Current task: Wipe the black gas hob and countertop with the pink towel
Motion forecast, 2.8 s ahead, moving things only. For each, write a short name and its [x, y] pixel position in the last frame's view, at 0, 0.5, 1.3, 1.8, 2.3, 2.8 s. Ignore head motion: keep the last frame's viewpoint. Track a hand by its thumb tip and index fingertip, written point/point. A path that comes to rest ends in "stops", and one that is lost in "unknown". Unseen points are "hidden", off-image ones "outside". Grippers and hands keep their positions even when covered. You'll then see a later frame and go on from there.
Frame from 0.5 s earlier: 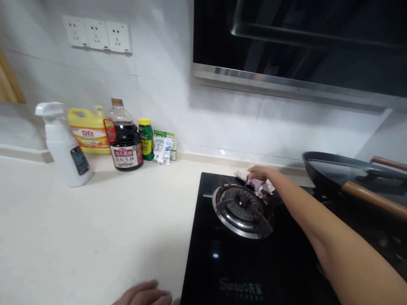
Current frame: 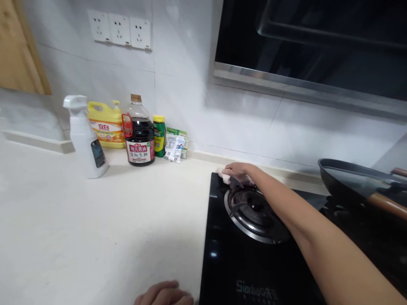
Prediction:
pink towel: [228, 176] [229, 194] [235, 254] [304, 274] outside outside

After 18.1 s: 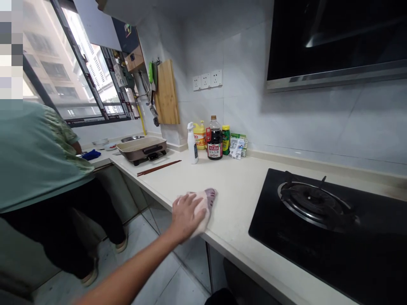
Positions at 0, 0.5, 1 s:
pink towel: [202, 209] [241, 247] [229, 239]
left hand: [203, 210]/[202, 200] [239, 278]/[238, 244] [232, 255]/[228, 236]

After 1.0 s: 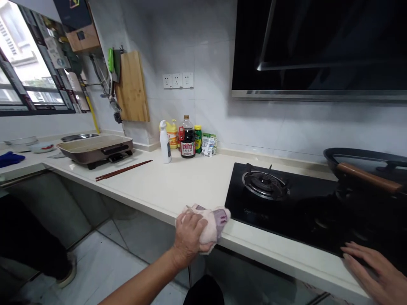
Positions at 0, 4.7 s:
pink towel: [207, 225] [153, 211]
left hand: [210, 238]/[206, 223] [149, 220]/[153, 201]

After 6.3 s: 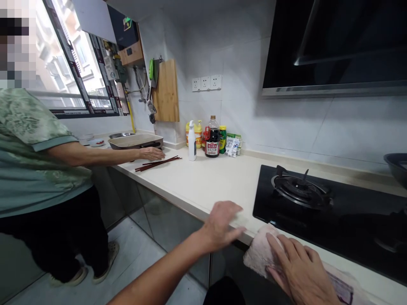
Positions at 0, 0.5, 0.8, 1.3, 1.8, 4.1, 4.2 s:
pink towel: [289, 264] [274, 251] [273, 251] [222, 223] [232, 200] [340, 216] [335, 217]
left hand: [243, 231]/[243, 210] [168, 166]/[160, 157] [182, 176]/[178, 170] [191, 178]/[190, 177] [191, 179]/[190, 180] unknown
right hand: [272, 261]/[267, 236] [265, 252]/[261, 232] [257, 251]/[253, 229] [207, 223]/[208, 209] [234, 187]/[236, 184] [327, 211]/[332, 207] [320, 214]/[327, 210]

